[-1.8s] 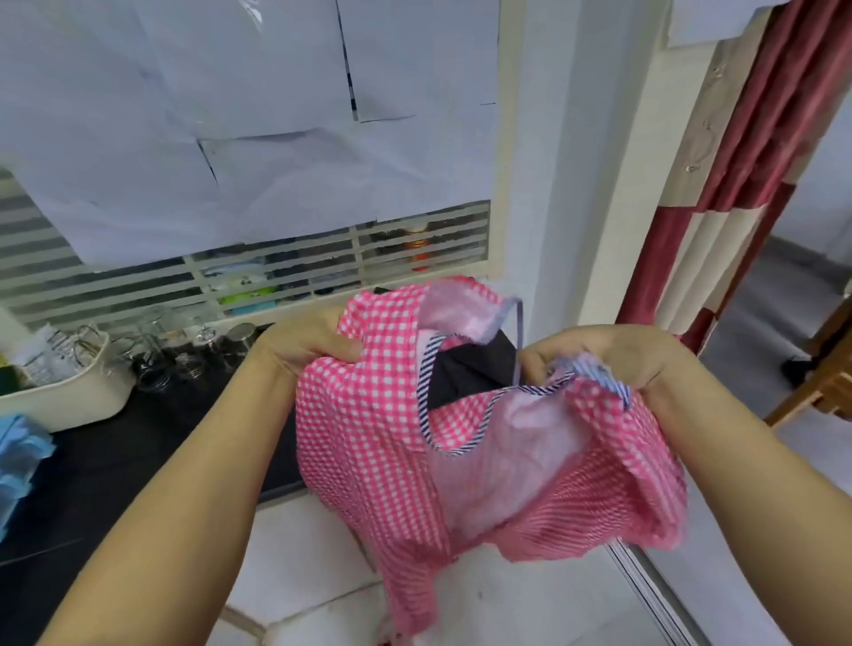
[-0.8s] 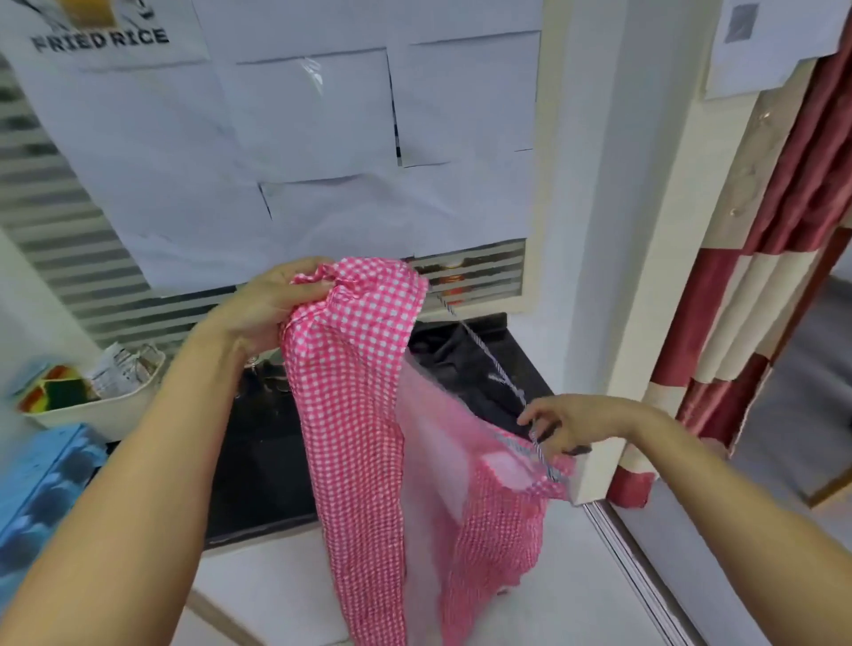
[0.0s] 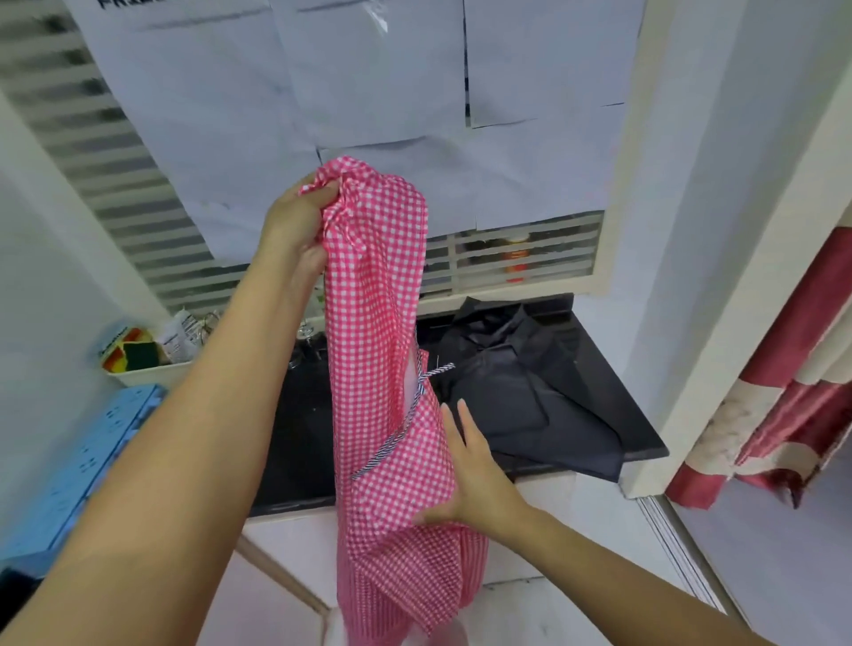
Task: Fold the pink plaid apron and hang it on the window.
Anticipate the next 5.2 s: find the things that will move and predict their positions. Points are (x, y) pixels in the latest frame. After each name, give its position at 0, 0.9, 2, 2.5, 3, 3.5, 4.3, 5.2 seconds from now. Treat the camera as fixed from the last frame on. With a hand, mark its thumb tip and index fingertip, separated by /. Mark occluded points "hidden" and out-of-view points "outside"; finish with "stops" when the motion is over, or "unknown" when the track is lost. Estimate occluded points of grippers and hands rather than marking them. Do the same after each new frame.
pink plaid apron: (393, 420) (377, 412) (391, 414) (418, 317) (508, 351) (482, 365) (462, 371) (410, 368)
left hand: (342, 196)/(345, 178) (319, 214)/(326, 213) (270, 285)/(265, 287) (372, 130)/(372, 135) (489, 252)/(493, 249) (414, 348)/(397, 344) (358, 420)/(355, 429) (250, 369)/(219, 358)
right hand: (404, 528)/(441, 402) (379, 446)/(412, 395) (415, 332)/(434, 352) (497, 209)/(500, 216) (576, 291)/(585, 297) (456, 299)/(444, 301) (390, 357)/(397, 354) (400, 296)/(396, 290)

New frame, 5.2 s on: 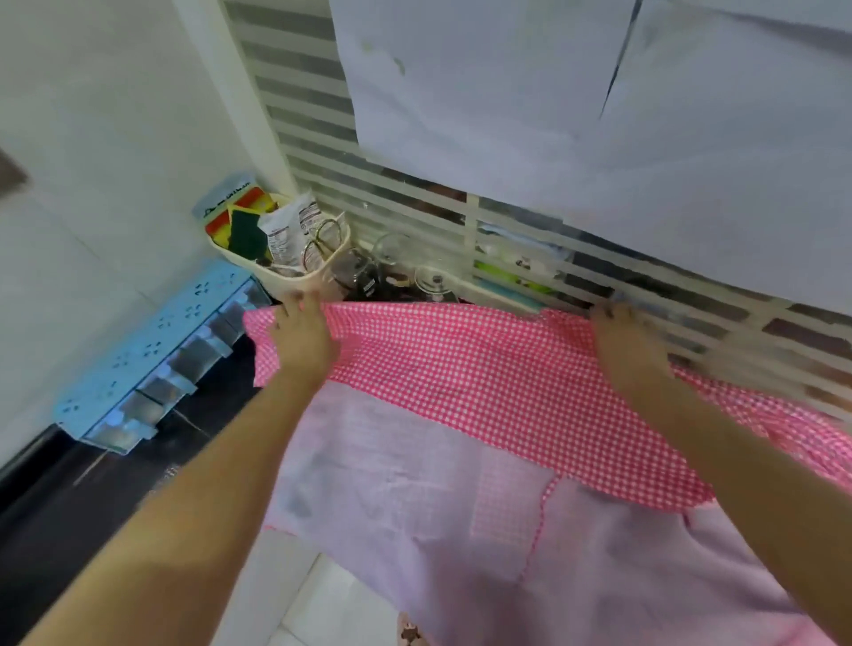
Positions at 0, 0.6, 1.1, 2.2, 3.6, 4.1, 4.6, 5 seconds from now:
pink plaid apron: (546, 480) (520, 471) (516, 483) (507, 457) (540, 542) (562, 588) (570, 544) (549, 516)
left hand: (340, 337)/(310, 301) (331, 446)/(280, 423) (263, 386)/(276, 407) (319, 360)/(306, 361) outside outside (370, 528)/(363, 526) (390, 532)/(385, 504)
right hand: (600, 341)/(599, 321) (505, 431)/(501, 433) (467, 377)/(457, 360) (469, 324)/(460, 305) outside (752, 600)/(735, 598) (733, 514)/(725, 506) (504, 594)/(507, 521)

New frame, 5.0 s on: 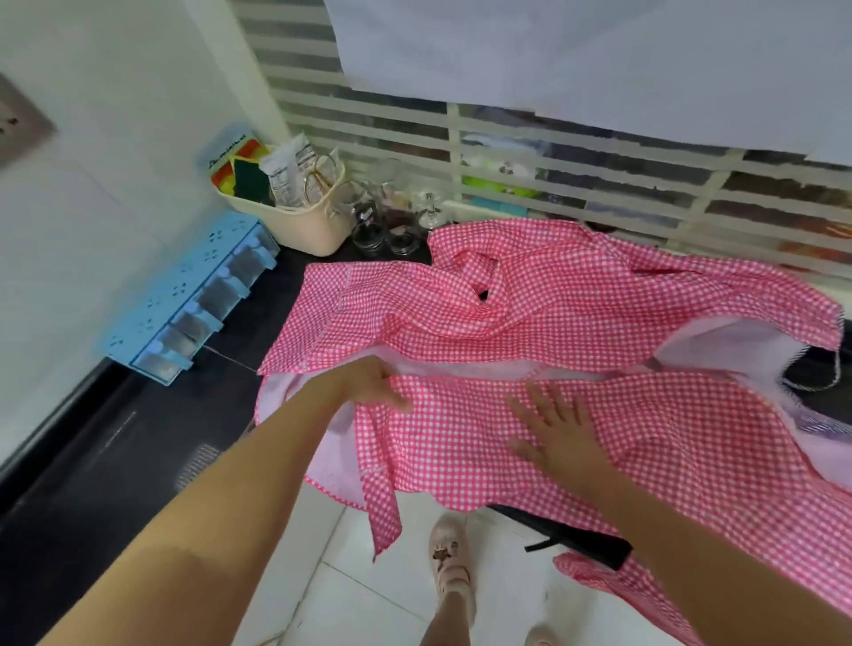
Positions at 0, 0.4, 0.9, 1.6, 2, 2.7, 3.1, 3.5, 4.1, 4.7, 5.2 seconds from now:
pink plaid apron: (546, 377) (526, 365) (557, 371) (566, 397) (571, 390) (527, 369) (531, 375) (545, 394) (535, 398) (514, 394) (502, 390)
left hand: (409, 407)/(402, 392) (232, 427)/(234, 404) (328, 356)/(269, 344) (417, 429)/(363, 399) (388, 426)/(336, 408) (338, 376)/(293, 352) (319, 374)/(269, 358) (503, 418)/(473, 372) (514, 412)/(496, 368) (471, 405)/(459, 363) (475, 414)/(477, 390)
right hand: (512, 441)/(510, 390) (526, 411)/(528, 361) (533, 409)/(533, 409) (658, 532)/(624, 519) (534, 454)/(526, 411) (476, 375)/(489, 357) (503, 411)/(500, 380) (530, 427)/(526, 381) (713, 392)/(714, 399) (757, 378)/(744, 370) (760, 557)/(781, 537)

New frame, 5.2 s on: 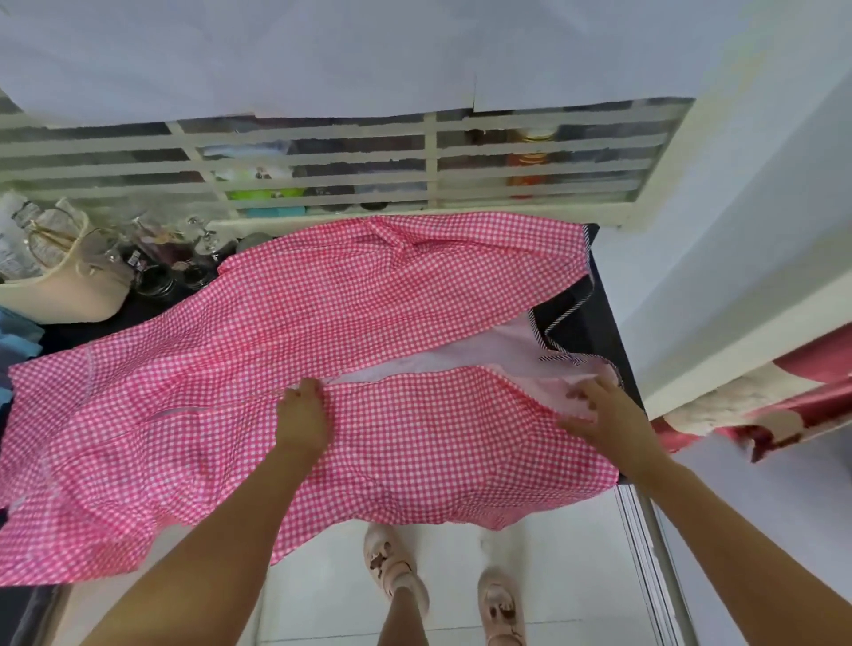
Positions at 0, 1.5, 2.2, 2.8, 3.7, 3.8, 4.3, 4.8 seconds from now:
pink plaid apron: (326, 380) (347, 388) (344, 423) (297, 482) outside outside (282, 434) (321, 388)
left hand: (314, 413)/(313, 390) (462, 463)/(407, 396) (525, 562)/(490, 557) (510, 566)/(508, 598) outside outside (237, 433)/(253, 451) (311, 272)/(315, 275)
right hand: (555, 422)/(564, 401) (545, 524)/(545, 499) (551, 527)/(534, 539) outside/(515, 612) (389, 636)/(365, 576) outside/(338, 568) (463, 500)/(482, 414) (468, 408)/(474, 409)

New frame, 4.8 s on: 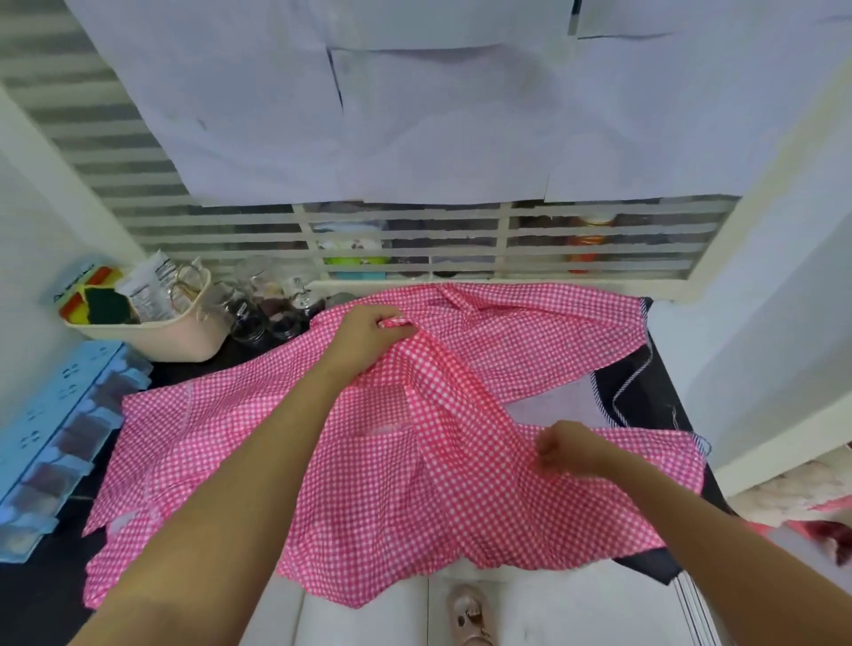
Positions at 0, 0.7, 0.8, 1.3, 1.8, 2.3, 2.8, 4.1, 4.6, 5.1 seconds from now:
pink plaid apron: (406, 433) (445, 398) (446, 399) (422, 386) (434, 367) (435, 344) (422, 381) (399, 429) (385, 430) (398, 424)
left hand: (413, 328)/(416, 331) (521, 301)/(507, 266) (520, 327)/(513, 296) (476, 324)/(475, 321) (456, 273)/(455, 286) (466, 229)/(458, 253) (499, 364)/(498, 335) (517, 516)/(536, 475) (487, 545)/(551, 545) (501, 433)/(488, 420)
right hand: (537, 464)/(542, 466) (562, 342)/(562, 352) (565, 351)/(570, 361) (518, 296)/(529, 286) (544, 268)/(538, 267) (494, 327)/(489, 320) (533, 320)/(520, 325) (597, 514)/(630, 528) (588, 507)/(627, 551) (584, 533)/(648, 542)

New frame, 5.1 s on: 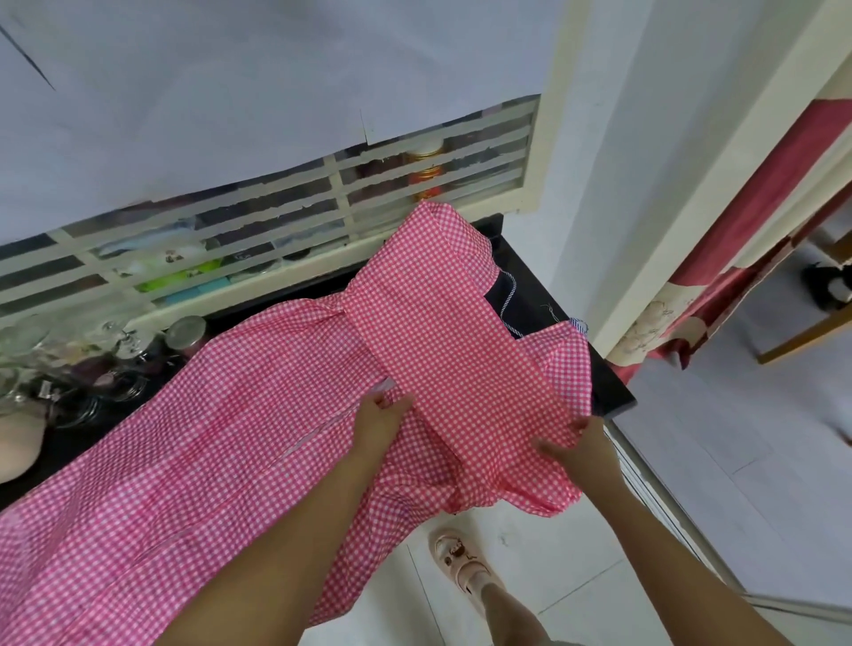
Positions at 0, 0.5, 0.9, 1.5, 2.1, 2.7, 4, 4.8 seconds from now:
pink plaid apron: (306, 433) (334, 416) (336, 416) (315, 443) (304, 467) (254, 495) (265, 473) (378, 428)
left hand: (413, 394)/(398, 386) (379, 328)/(374, 331) (508, 449)/(478, 403) (373, 445)/(373, 431) outside outside outside (326, 524)/(348, 485)
right hand: (515, 447)/(565, 427) (548, 462)/(551, 437) (590, 409)/(598, 413) (440, 476)/(425, 460) (276, 606)/(269, 545) (265, 556)/(258, 514) (291, 506)/(246, 486) (283, 456)/(289, 473)

